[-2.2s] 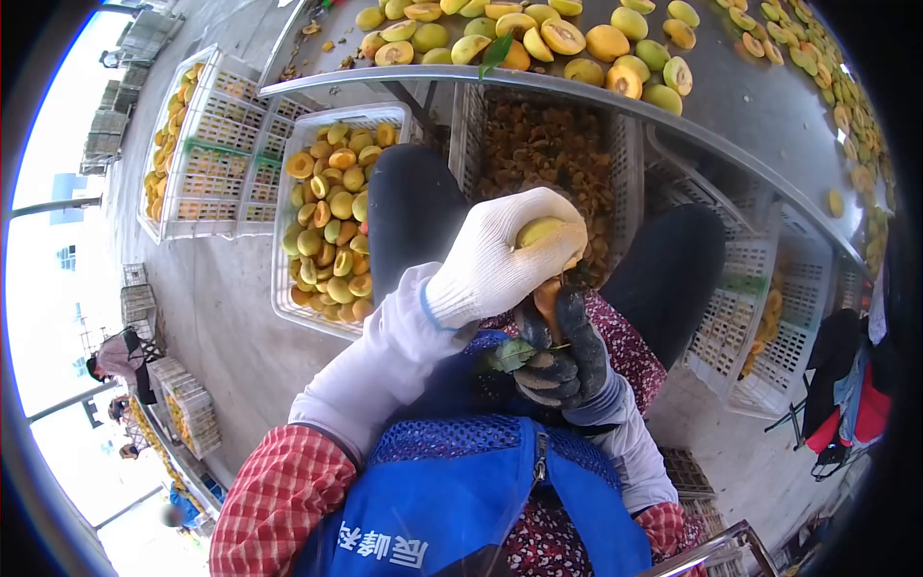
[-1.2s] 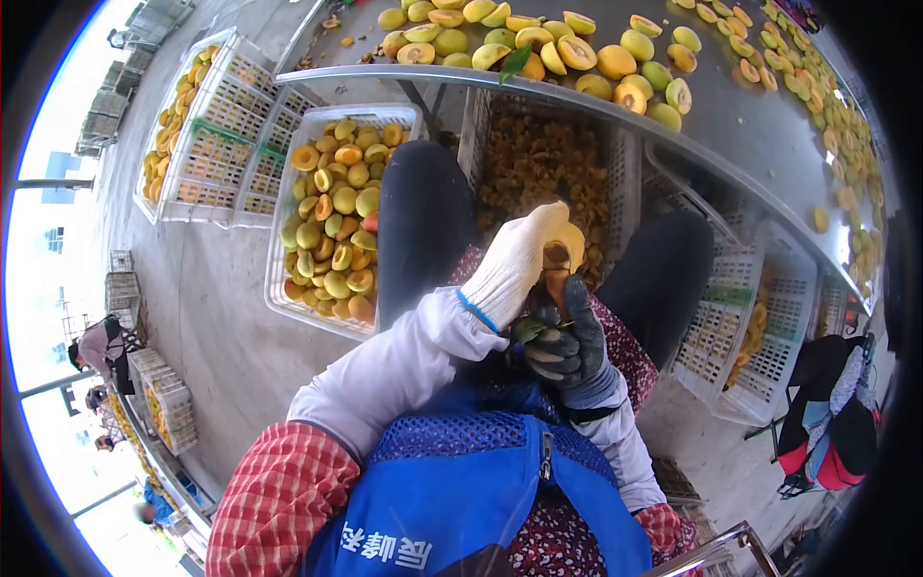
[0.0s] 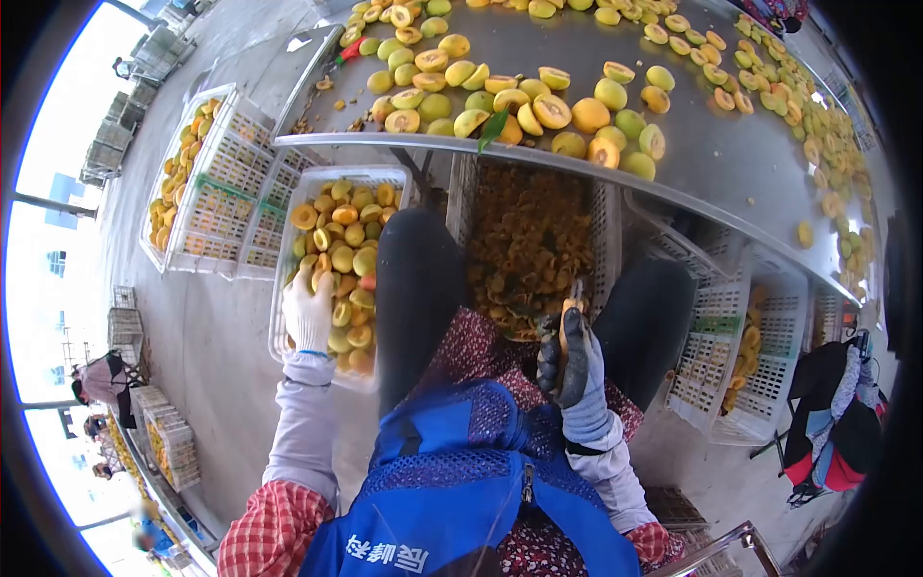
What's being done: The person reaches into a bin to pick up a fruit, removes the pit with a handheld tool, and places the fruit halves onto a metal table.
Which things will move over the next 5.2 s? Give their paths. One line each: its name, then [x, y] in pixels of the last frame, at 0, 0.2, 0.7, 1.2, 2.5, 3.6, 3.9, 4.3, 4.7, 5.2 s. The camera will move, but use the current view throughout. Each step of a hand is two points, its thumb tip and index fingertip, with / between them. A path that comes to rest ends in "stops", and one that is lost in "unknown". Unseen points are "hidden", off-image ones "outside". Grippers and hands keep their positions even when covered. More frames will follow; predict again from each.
wooden-handled pitting tool: [571, 312] [556, 294] [598, 253] [569, 234] [535, 306] [534, 324] [537, 338] [541, 320] [514, 315] [555, 308]
small yellow peach half: [529, 120] [529, 120] [538, 126] [538, 245] [522, 275] [535, 285] [544, 304] [490, 281] [505, 290] [386, 278]
green leaf: [536, 331] [543, 312] [561, 266] hidden hidden hidden [512, 382] [515, 328] hidden hidden
left hand: [325, 277]/[308, 267] [445, 200]/[441, 194] [544, 124]/[529, 108] [538, 209]/[551, 214] [514, 274]/[526, 244] [550, 269]/[558, 266] [544, 275]/[559, 284] [462, 255]/[495, 256] [478, 280]/[500, 263] [363, 269]/[387, 256]
right hand: [574, 310]/[551, 325] [558, 296]/[540, 309] [601, 254]/[580, 271] [554, 236]/[549, 230] [526, 339]/[539, 296] [543, 318]/[524, 338] [553, 332]/[531, 357] [560, 311]/[529, 337] [487, 334]/[507, 293] [536, 323]/[529, 310]

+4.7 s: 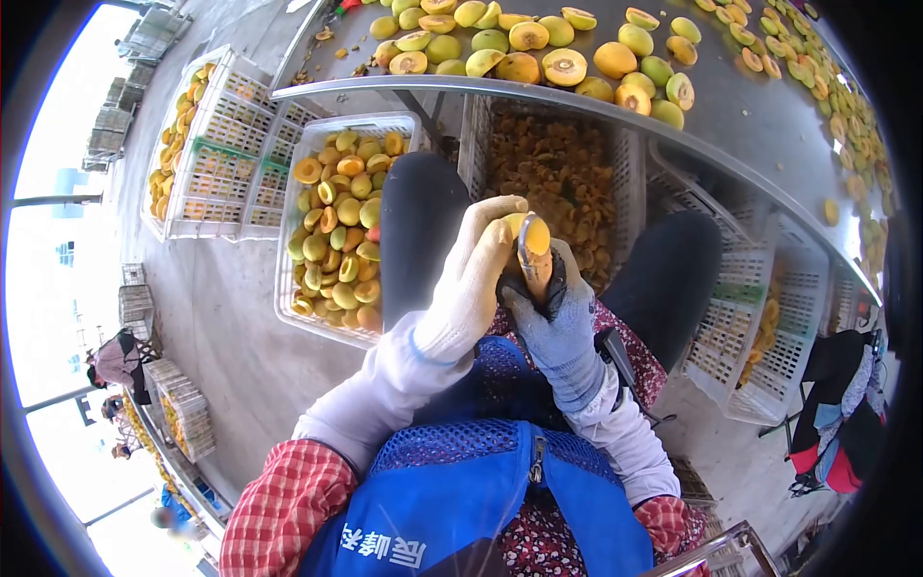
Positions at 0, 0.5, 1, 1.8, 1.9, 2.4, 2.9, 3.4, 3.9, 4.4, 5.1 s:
wooden-handled pitting tool: [535, 265] [580, 260] [599, 243] [644, 184] [638, 195] [566, 243] [556, 272] [564, 276] [559, 278] [607, 240] [562, 260]
small yellow peach half: [525, 237] [389, 227] hidden hidden hidden hidden hidden hidden hidden hidden hidden
large yellow peach half: [564, 68] [564, 68] [564, 68] [597, 168] [580, 187] [551, 220] [552, 242] [560, 239] [547, 237] [577, 215] [539, 235]
left hand: [495, 224]/[520, 205] [363, 216]/[390, 201] [463, 98]/[461, 95] [605, 163]/[598, 131] [590, 174]/[586, 153] [537, 177]/[563, 181] [552, 202]/[571, 215] [566, 209]/[575, 201] [562, 223]/[567, 218] [572, 220]/[559, 177] [538, 219]/[541, 202]
right hand: [504, 288]/[528, 241] [559, 277]/[550, 261] [579, 248]/[576, 247] [633, 195]/[618, 192] [619, 200]/[614, 188] [558, 274]/[573, 245] [549, 302]/[564, 266] [552, 308]/[570, 262] [545, 305]/[549, 267] [591, 243]/[575, 230] [551, 274]/[573, 239]

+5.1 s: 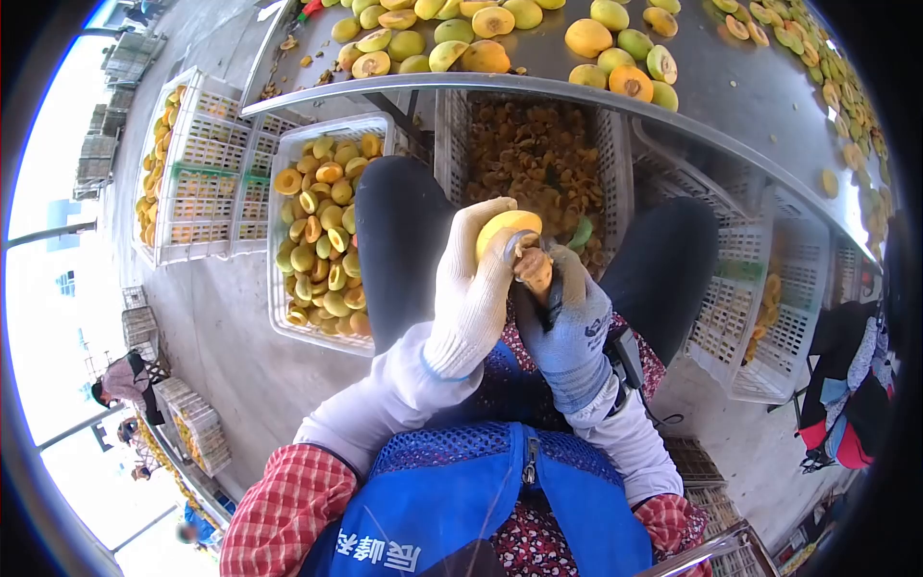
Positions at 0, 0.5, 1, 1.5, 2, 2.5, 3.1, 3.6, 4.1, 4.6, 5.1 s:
wooden-handled pitting tool: [532, 268] [525, 275] [527, 288] [524, 288] [520, 290] [534, 294] [530, 302] [527, 273] [554, 245] [544, 215] [567, 182]
large yellow peach half: [508, 241] [501, 254] [501, 257] [511, 254] [505, 255] [524, 256] [539, 267] [376, 244] hidden hidden hidden
greenish-yellow peach half: [447, 56] [447, 56] [447, 56] [447, 56] [447, 56] [447, 56] [447, 56] [447, 56] [447, 56] [447, 56] [471, 48]
green leaf: [580, 234] [576, 264] hidden hidden hidden hidden [509, 353] [484, 309] [513, 255] [501, 226] hidden
left hand: [501, 228]/[507, 206] [483, 232]/[508, 218] [499, 235]/[512, 225] [514, 229]/[526, 224] [502, 237]/[515, 236] [519, 238]/[535, 231] [526, 228]/[552, 243] [336, 223]/[378, 220] [303, 226]/[300, 228] [326, 118]/[317, 112] [476, 18]/[482, 20]
right hand: [523, 283]/[542, 247] [524, 304]/[541, 272] [515, 322]/[534, 273] [516, 318]/[515, 284] [512, 316]/[494, 303] [529, 297]/[509, 317] [555, 293]/[520, 335] [550, 262]/[513, 294] [564, 248]/[532, 260] [547, 223]/[524, 236] [576, 187]/[547, 201]

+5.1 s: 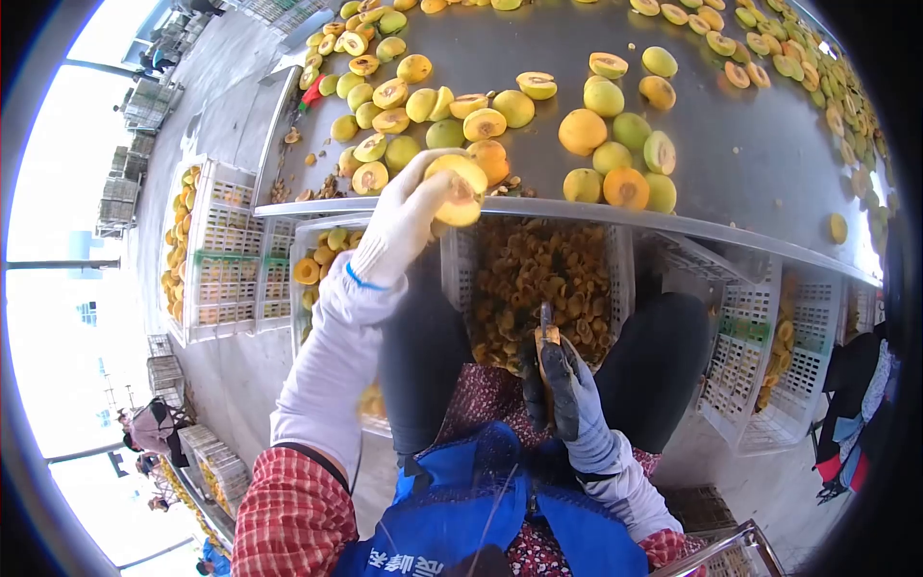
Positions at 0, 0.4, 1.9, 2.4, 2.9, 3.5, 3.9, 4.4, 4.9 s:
wooden-handled pitting tool: [547, 338] [534, 352] [508, 419] [507, 415] [521, 416] [517, 423] [523, 431] [571, 417] [469, 397]
greenish-yellow peach half: [456, 190] [492, 331] [500, 391] [497, 392] [517, 392] [511, 393] [519, 389] [519, 374] [468, 396]
green leaf: hidden hidden hidden hidden hidden hidden hidden [530, 457] [490, 421]
left hand: [452, 175]/[462, 163] [473, 321]/[492, 292] [477, 390]/[497, 374] [479, 388]/[496, 378] [509, 395]/[522, 369] [513, 393]/[530, 383] [526, 390]/[538, 381] [488, 346]/[534, 359] [438, 372]/[472, 380]
right hand: [552, 347]/[529, 354] [515, 382]/[527, 348] [498, 445]/[511, 403] [503, 443]/[504, 401] [516, 445]/[500, 415] [519, 447]/[505, 424] [520, 438]/[506, 454] [597, 399]/[569, 433] [460, 419]/[472, 383]

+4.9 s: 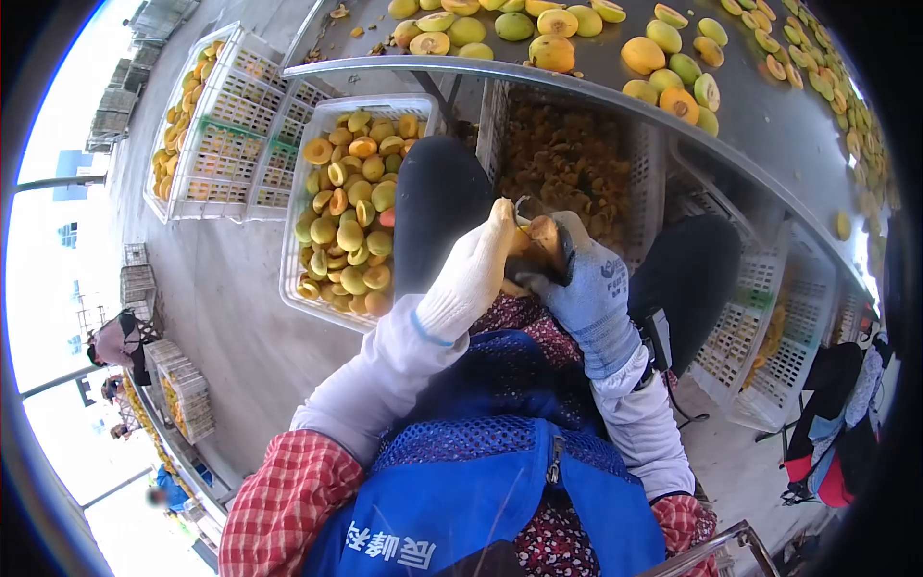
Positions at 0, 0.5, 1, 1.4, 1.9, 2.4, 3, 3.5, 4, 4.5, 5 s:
wooden-handled pitting tool: [539, 237] [499, 267] [570, 246] [543, 256] [554, 253] [556, 250] [563, 222] [592, 185] [608, 178] [593, 228] [589, 256]
greenish-yellow peach half: [516, 260] [499, 295] [321, 267] hidden hidden hidden hidden hidden hidden hidden hidden
orange peach half: [551, 53] [551, 53] [551, 53] [551, 53] [551, 53] [551, 53] [551, 53] [566, 51] [581, 160] [565, 201] [564, 222]
green leaf: [563, 266] [521, 213] hidden hidden hidden hidden hidden hidden hidden hidden hidden
left hand: [501, 209]/[529, 235] [498, 240]/[525, 268] [300, 257]/[316, 253] [312, 293]/[305, 286] [312, 269]/[297, 265] [360, 204]/[334, 203] [394, 127]/[374, 126] [586, 57]/[559, 35] [583, 147]/[591, 112] [582, 168]/[589, 148] [586, 199]/[590, 180]
right hand: [523, 265]/[547, 218] [498, 286]/[504, 248] [555, 264]/[563, 240] [526, 272]/[538, 250] [535, 276]/[538, 253] [542, 272]/[546, 250] [553, 236]/[554, 212] [587, 204]/[585, 178] [613, 210]/[620, 190] [582, 267]/[602, 233] [570, 297]/[579, 257]

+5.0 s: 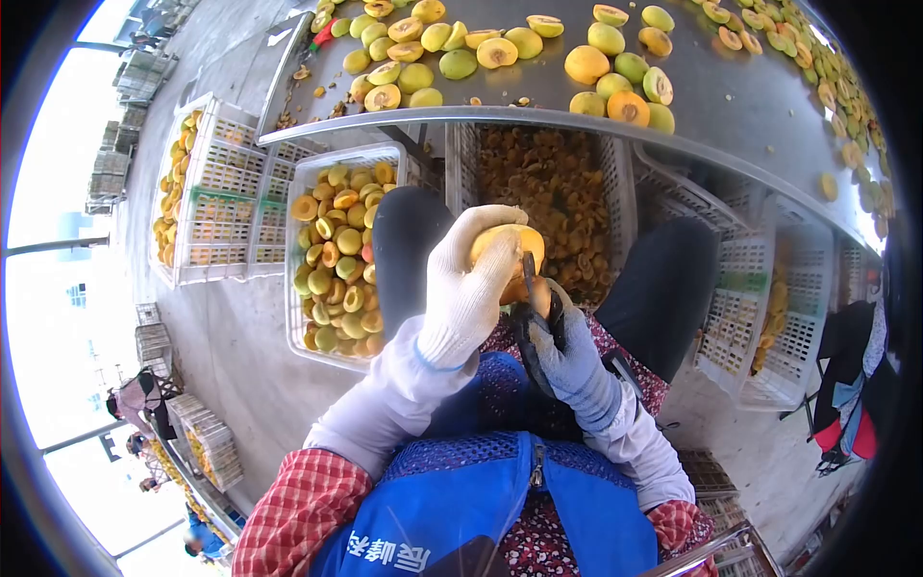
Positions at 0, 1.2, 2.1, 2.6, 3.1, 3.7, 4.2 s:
wooden-handled pitting tool: [535, 288] [526, 305] [531, 318] [573, 316] [501, 279] [452, 283] [534, 255]
orange peach half: [509, 260] [509, 277] [530, 283] [509, 271] [404, 247] [395, 243] [374, 172]
left hand: [512, 241]/[518, 221] [509, 252]/[517, 252] [531, 269]/[547, 261] [482, 241]/[511, 254] [349, 233]/[380, 226] [331, 239]/[344, 210] [326, 191]/[326, 190]
right hand: [520, 329]/[526, 291] [523, 329]/[517, 300] [534, 324]/[518, 344] [600, 303]/[571, 334] [492, 294]/[489, 288] [435, 308]/[441, 276] [518, 273]/[519, 256]

